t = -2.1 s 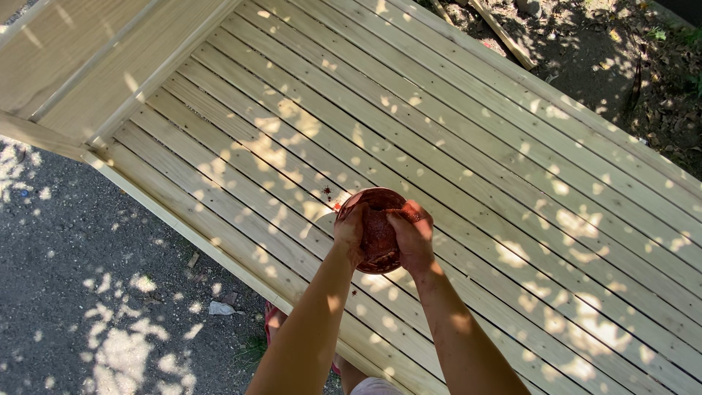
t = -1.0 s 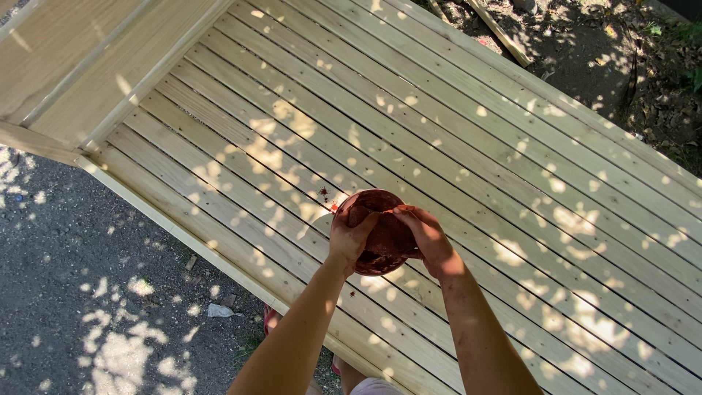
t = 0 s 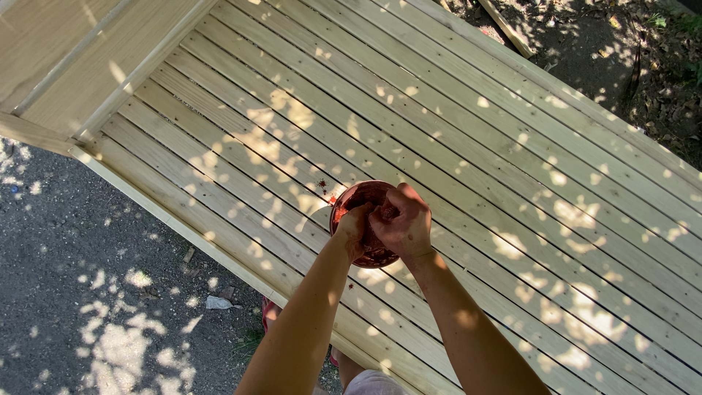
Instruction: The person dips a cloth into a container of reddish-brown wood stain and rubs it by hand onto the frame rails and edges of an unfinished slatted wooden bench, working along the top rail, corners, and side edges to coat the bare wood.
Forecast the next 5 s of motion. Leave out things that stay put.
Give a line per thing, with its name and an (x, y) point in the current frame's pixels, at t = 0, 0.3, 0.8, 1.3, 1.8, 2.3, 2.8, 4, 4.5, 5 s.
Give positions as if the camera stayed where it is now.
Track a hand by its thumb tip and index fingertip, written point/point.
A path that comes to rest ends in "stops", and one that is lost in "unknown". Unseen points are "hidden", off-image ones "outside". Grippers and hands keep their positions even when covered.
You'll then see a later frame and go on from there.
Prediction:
reddish-brown stained cloth: (380, 216) (376, 219) (370, 230) (387, 220) (388, 223) (378, 217) (377, 215) (387, 217) (385, 221) (381, 222)
left hand: (370, 204)/(386, 208) (376, 207)/(393, 210) (378, 207)/(395, 215) (367, 208)/(374, 207) (382, 215)/(371, 199) (355, 196)/(372, 198) (377, 205)/(396, 206) (372, 203)/(380, 208) (363, 205)/(384, 208) (388, 207)/(403, 216)
right hand: (374, 213)/(382, 202) (371, 220)/(381, 208) (370, 232)/(372, 222) (387, 214)/(395, 202) (412, 189)/(399, 188) (383, 202)/(395, 202) (376, 216)/(385, 207) (388, 208)/(405, 194) (385, 202)/(400, 207) (376, 219)/(392, 217)

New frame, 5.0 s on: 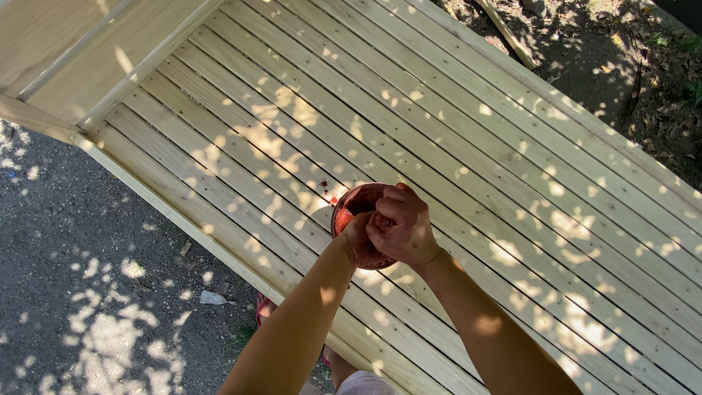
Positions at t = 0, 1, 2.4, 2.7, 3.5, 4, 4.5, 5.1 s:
reddish-brown stained cloth: (378, 224) (387, 211) (374, 208) (284, 162) (36, 31) outside (54, 20) (20, 27)
left hand: (385, 211)/(400, 220) (369, 200)/(388, 210) (356, 190)/(366, 194) (259, 151)/(252, 131) outside/(13, 10) outside outside outside
right hand: (374, 220)/(390, 219) (391, 205)/(404, 206) (393, 187)/(404, 191) (302, 149)/(295, 145) (42, 3)/outside outside (79, 11)/(132, 33) (57, 30)/(65, 34)

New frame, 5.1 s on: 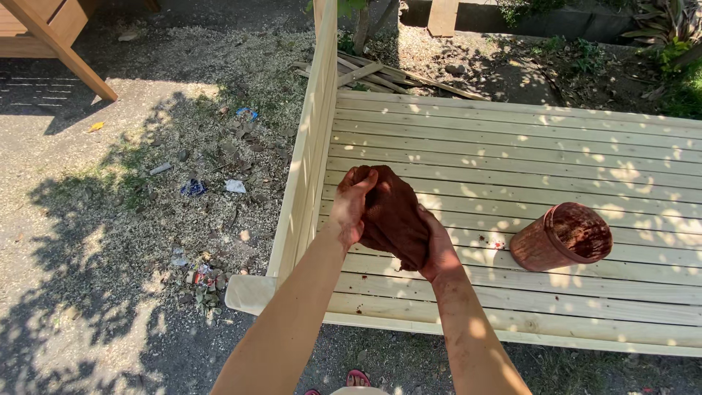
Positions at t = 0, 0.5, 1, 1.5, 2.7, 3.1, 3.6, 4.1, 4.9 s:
reddish-brown stained cloth: (391, 216) (384, 237) (369, 233) (349, 232) (307, 254) (285, 240) (251, 269) (305, 269) (255, 290)
left hand: (374, 175)/(374, 173) (357, 200)/(386, 211) (353, 199)/(365, 199) (324, 194)/(334, 202) (283, 210)/(298, 201) (262, 195)/(277, 197) (241, 248)/(237, 230) (232, 274)/(238, 261) (219, 283)/(226, 270)
right hand: (423, 203)/(395, 210) (387, 213)/(376, 206) (391, 216)/(392, 206) (385, 222)/(371, 230) (351, 228)/(302, 219) (286, 236)/(280, 210) (245, 293)/(250, 249) (307, 289)/(309, 256) (266, 318)/(255, 284)

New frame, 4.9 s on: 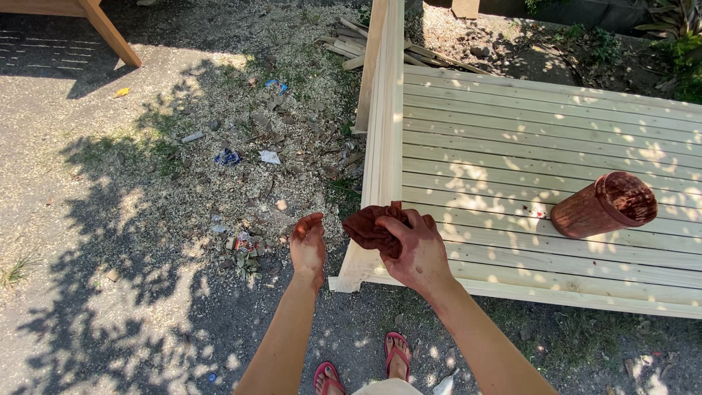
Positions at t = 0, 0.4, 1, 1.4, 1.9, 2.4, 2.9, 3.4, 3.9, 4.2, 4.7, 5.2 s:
reddish-brown stained cloth: (375, 227) (362, 204) (364, 226) (389, 223) (402, 213) (418, 219) (400, 143) (421, 228) (417, 107) (417, 67) (415, 24) outside
left hand: (318, 228)/(322, 217) (329, 218)/(333, 207) (330, 217)/(337, 207) (323, 226)/(329, 219) (336, 219)/(341, 210) (332, 212)/(335, 203) (335, 199)/(342, 191) (338, 177)/(347, 171) (355, 141)/(362, 135) (368, 93)/(373, 88) (385, 44)/(389, 36) (377, 21)/(380, 10)
right hand: (384, 253)/(379, 221) (369, 223)/(368, 190) (369, 246)/(369, 216) (393, 246)/(396, 215) (409, 231)/(415, 203) (406, 232)/(419, 209) (396, 156)/(407, 136) (416, 248)/(437, 223) (409, 111)/(417, 103) (413, 78)/(426, 65) (412, 35)/(426, 20) (416, 5)/outside

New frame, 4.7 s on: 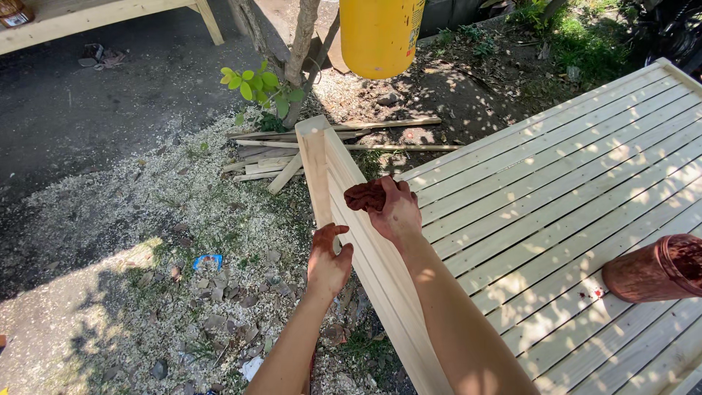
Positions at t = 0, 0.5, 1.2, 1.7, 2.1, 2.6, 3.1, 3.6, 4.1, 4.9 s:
reddish-brown stained cloth: (366, 196) (339, 143) (318, 141) (318, 151) (331, 130) (340, 135) (356, 177) (425, 292) outside outside
left hand: (349, 246)/(344, 228) (307, 197)/(302, 180) (294, 175)/(289, 162) (298, 187)/(286, 162) (322, 180)/(309, 154) (315, 183)/(306, 159) (325, 190)/(325, 161) (388, 261)/(396, 231) outside/(499, 377) (475, 386)/(499, 363)
right hand: (371, 211)/(377, 186) (342, 155)/(352, 136) (318, 154)/(321, 132) (320, 171)/(320, 148) (332, 140)/(341, 121) (337, 143)/(348, 125) (354, 196)/(365, 174) (426, 320)/(441, 289) outside outside

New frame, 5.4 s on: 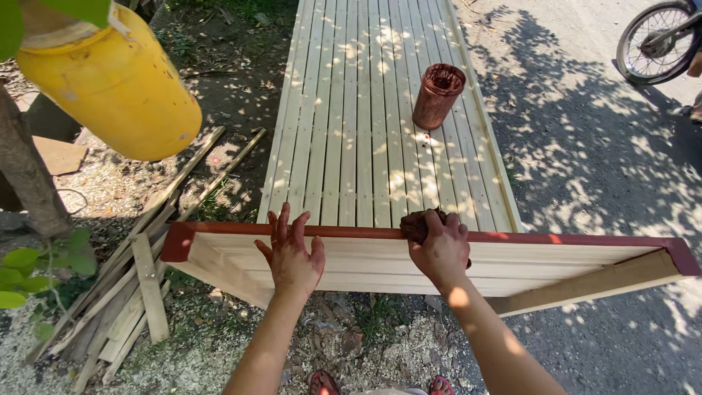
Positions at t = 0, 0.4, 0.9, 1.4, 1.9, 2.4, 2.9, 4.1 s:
reddish-brown stained cloth: (422, 227) (253, 219) (183, 220) (177, 200) (205, 222) (305, 205) (246, 222) (197, 244)
left hand: (316, 241)/(306, 216) (188, 269)/(167, 245) (159, 284)/(134, 262) (162, 270)/(142, 250) (195, 245)/(176, 226) (204, 245)/(199, 226) (228, 263)/(213, 257) (219, 283)/(208, 280)
right hand: (413, 241)/(423, 221) (249, 235)/(249, 209) (175, 227)/(178, 199) (179, 213)/(171, 193) (232, 230)/(222, 205) (304, 208)/(294, 195) (253, 225)/(228, 212) (205, 251)/(185, 239)

